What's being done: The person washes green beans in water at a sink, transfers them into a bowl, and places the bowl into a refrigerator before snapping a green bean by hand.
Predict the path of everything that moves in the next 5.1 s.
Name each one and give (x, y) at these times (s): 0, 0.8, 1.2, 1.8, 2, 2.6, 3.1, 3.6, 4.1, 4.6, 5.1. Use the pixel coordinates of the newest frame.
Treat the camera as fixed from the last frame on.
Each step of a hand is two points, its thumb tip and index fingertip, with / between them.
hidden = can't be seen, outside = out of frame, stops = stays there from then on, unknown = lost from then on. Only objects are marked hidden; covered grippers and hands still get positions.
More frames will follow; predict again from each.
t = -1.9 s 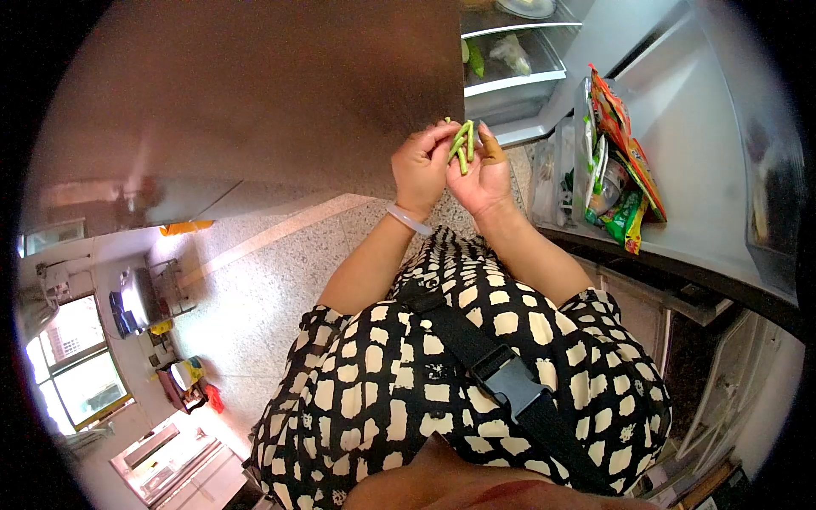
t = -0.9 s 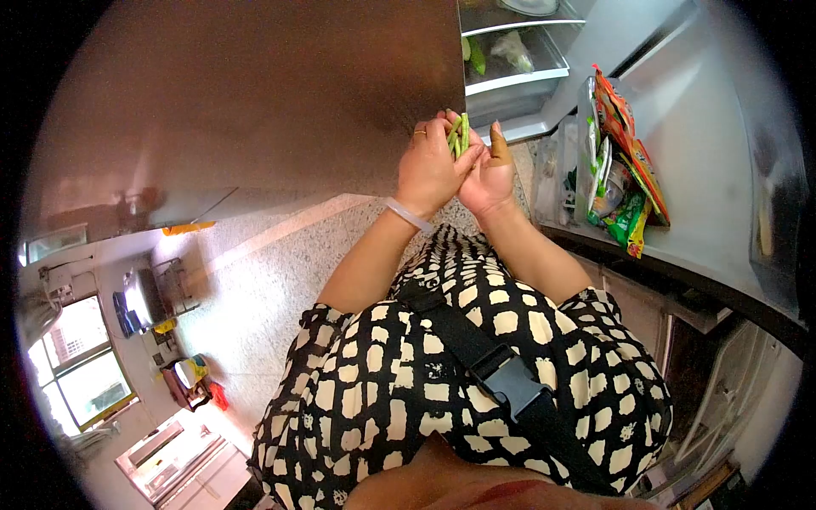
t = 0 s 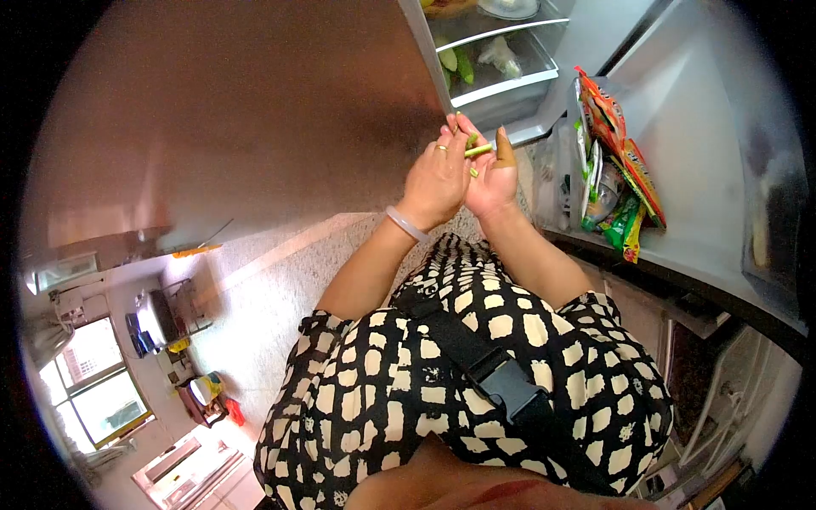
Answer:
snapped green bean pieces: (476, 149) outside hidden hidden hidden hidden hidden hidden hidden hidden hidden
refrigerator door with shelves: (689, 172) (689, 172) (689, 172) (689, 172) (689, 172) (689, 172) (689, 172) (743, 155) (762, 155) hidden hidden
small green bean tips: (473, 172) hidden hidden hidden hidden (440, 194) (393, 224) (411, 215) hidden hidden hidden
left hand: (467, 162)/(465, 138) outside unknown
right hand: (503, 130)/(460, 119) (571, 121)/(573, 140) (602, 140)/(602, 157) (582, 119)/(577, 128) (551, 118)/(543, 132) (448, 165)/(452, 167) (584, 208)/(587, 203) (771, 362)/(781, 365) unknown

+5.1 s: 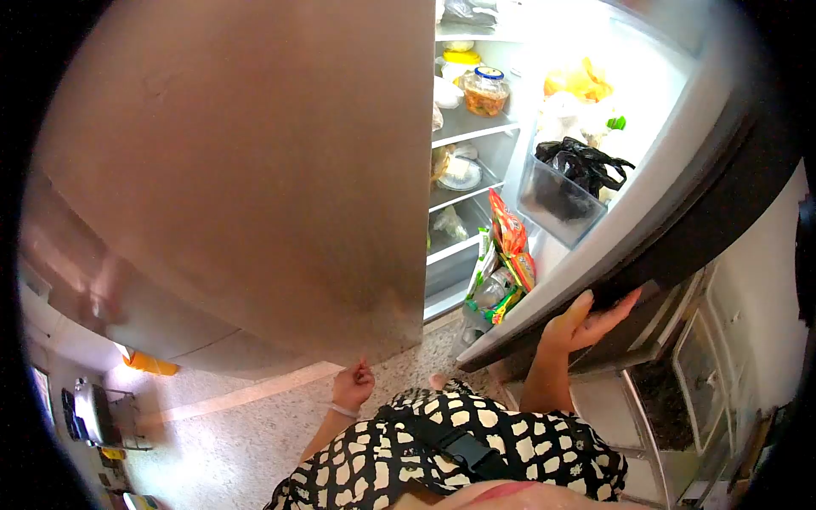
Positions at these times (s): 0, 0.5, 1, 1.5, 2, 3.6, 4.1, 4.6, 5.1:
refrigerator door with shelves: (606, 204) (612, 217) (581, 225) (361, 256) (334, 274) hidden hidden hidden hidden
left hand: (358, 365)/(361, 360) (376, 374)/(375, 359) (391, 386)/(396, 383) (359, 406)/(359, 400) (278, 455)/(273, 440) outside outside unknown
right hand: (592, 294)/(636, 286) (578, 321)/(614, 295) (572, 321)/(577, 303) (508, 282)/(499, 270) (407, 237)/(405, 222) (211, 463)/(213, 466) (259, 411)/(265, 412) (138, 477)/(142, 478) (130, 496)/(132, 496)

